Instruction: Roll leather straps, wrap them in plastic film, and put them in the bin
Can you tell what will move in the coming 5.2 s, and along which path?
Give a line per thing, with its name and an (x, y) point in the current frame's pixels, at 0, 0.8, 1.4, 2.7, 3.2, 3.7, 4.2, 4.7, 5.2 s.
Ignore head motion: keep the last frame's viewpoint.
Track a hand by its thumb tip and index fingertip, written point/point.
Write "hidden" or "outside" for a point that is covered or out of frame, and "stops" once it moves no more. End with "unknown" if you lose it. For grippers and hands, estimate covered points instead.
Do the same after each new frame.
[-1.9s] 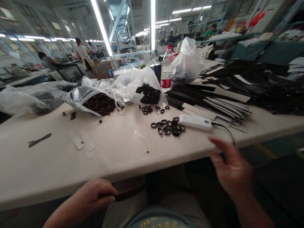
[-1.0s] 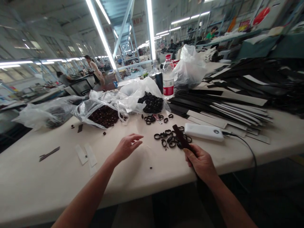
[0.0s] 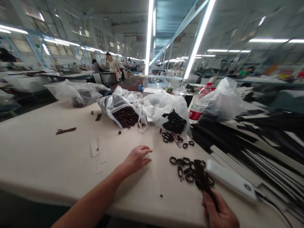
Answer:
brown leather strap: (210, 196) (208, 195) (208, 194) (161, 187) (155, 179) (168, 180) (158, 223) (158, 218) (161, 216)
clear plastic sleeve: hidden hidden (142, 142) outside (154, 216) (140, 163) (151, 168) (147, 166) (140, 164)
left hand: (151, 160)/(153, 152) (145, 138)/(148, 131) (145, 149)/(140, 153) (141, 224)/(140, 205) outside (134, 187)/(134, 189) (131, 169)/(132, 172) (134, 173)/(135, 176) (136, 177)/(137, 178)

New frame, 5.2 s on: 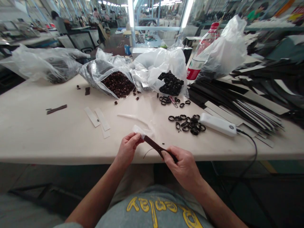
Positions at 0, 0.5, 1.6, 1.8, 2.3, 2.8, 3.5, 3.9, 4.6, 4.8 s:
brown leather strap: (165, 154) (163, 157) (157, 154) (161, 163) (160, 167) (154, 159) (154, 162) (152, 162) (154, 163) (151, 165)
clear plastic sleeve: (143, 124) (126, 126) (103, 130) (107, 130) (118, 132) (118, 129) (114, 135) (130, 132) (130, 136) (131, 138)
left hand: (141, 134)/(142, 135) (140, 139)/(138, 139) (135, 144)/(137, 142) (139, 147)/(142, 147) (153, 161)/(157, 163) (147, 155)/(152, 156) (138, 148)/(143, 146) (143, 148)/(148, 150) (142, 148)/(147, 148) (136, 144)/(141, 146)
right hand: (163, 151)/(168, 162) (160, 154)/(165, 163) (163, 159)/(167, 167) (166, 167)/(170, 174) (160, 169)/(165, 178) (157, 164)/(160, 171) (158, 166)/(161, 173) (154, 164)/(154, 171) (154, 164)/(156, 173) (152, 167)/(155, 176)

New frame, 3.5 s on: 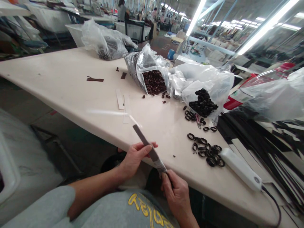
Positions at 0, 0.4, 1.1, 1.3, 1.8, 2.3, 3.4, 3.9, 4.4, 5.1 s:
brown leather strap: (161, 168) (160, 168) (161, 169) (158, 170) (160, 179) (162, 166) (161, 168) (163, 178) (164, 182) (168, 183)
clear plastic sleeve: (134, 124) (150, 128) (148, 132) (148, 135) (151, 144) (156, 143) (160, 166) (162, 175) (166, 183) hidden
left hand: (155, 148)/(157, 148) (159, 150)/(161, 154) (159, 150)/(160, 152) (154, 142)/(155, 147) (157, 145)/(158, 149) (165, 167)/(167, 171) (165, 158)/(166, 160) (159, 150)/(158, 150) (160, 152)/(157, 153) (160, 153)/(157, 154)
right hand: (162, 174)/(161, 182) (161, 171)/(156, 176) (160, 170)/(156, 179) (157, 172)/(155, 182) (161, 187)/(161, 195) (162, 172)/(158, 180) (160, 174)/(155, 180) (160, 180)/(156, 182) (162, 183)/(163, 198) (162, 187)/(162, 175)

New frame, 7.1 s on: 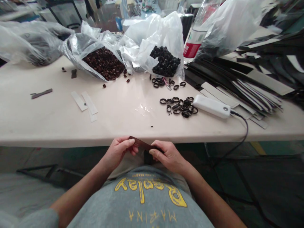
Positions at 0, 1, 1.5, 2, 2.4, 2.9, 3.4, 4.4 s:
brown leather strap: (149, 148) (152, 149) (152, 154) (148, 151) (148, 152) (155, 151) (191, 118) (164, 121)
left hand: (136, 142)/(137, 148) (133, 138)/(132, 141) (140, 153)/(142, 154) (143, 150)/(144, 135) (144, 151)/(147, 142) (155, 152)/(153, 152) (148, 104)/(149, 104) (147, 111)/(147, 112)
right hand: (149, 152)/(152, 156) (154, 152)/(154, 154) (156, 159)/(153, 155) (146, 156)/(147, 151) (147, 156)/(151, 159) (156, 154)/(158, 157) (186, 118)/(183, 125) (165, 122)/(164, 126)

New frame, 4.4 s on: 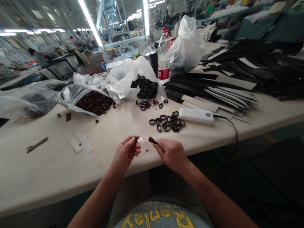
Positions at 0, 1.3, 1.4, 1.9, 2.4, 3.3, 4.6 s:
brown leather strap: (156, 143) (154, 161) (154, 161) (149, 161) (151, 163) (148, 168) (166, 165)
small brown keeper loop: (136, 141) (147, 156) (147, 156) (141, 155) (141, 158) (145, 167) hidden
left hand: (136, 138)/(138, 138) (148, 157)/(151, 153) (148, 160)/(150, 155) (141, 155)/(142, 153) (141, 159)/(142, 156) (146, 169)/(146, 163) (141, 190)/(146, 182)
right hand: (155, 144)/(157, 148) (150, 161)/(149, 167) (149, 162)/(147, 168) (149, 165)/(152, 169) (148, 170)/(150, 166) (148, 173)/(151, 175) (183, 156)/(180, 151)

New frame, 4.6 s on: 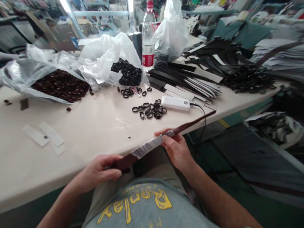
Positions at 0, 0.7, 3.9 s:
brown leather strap: (147, 148) (135, 175) (143, 140)
left hand: (123, 173)/(128, 165) (132, 182)/(137, 177) (57, 126)/(57, 120)
right hand: (162, 137)/(160, 134) (137, 176)/(137, 178) (138, 138)/(135, 137)

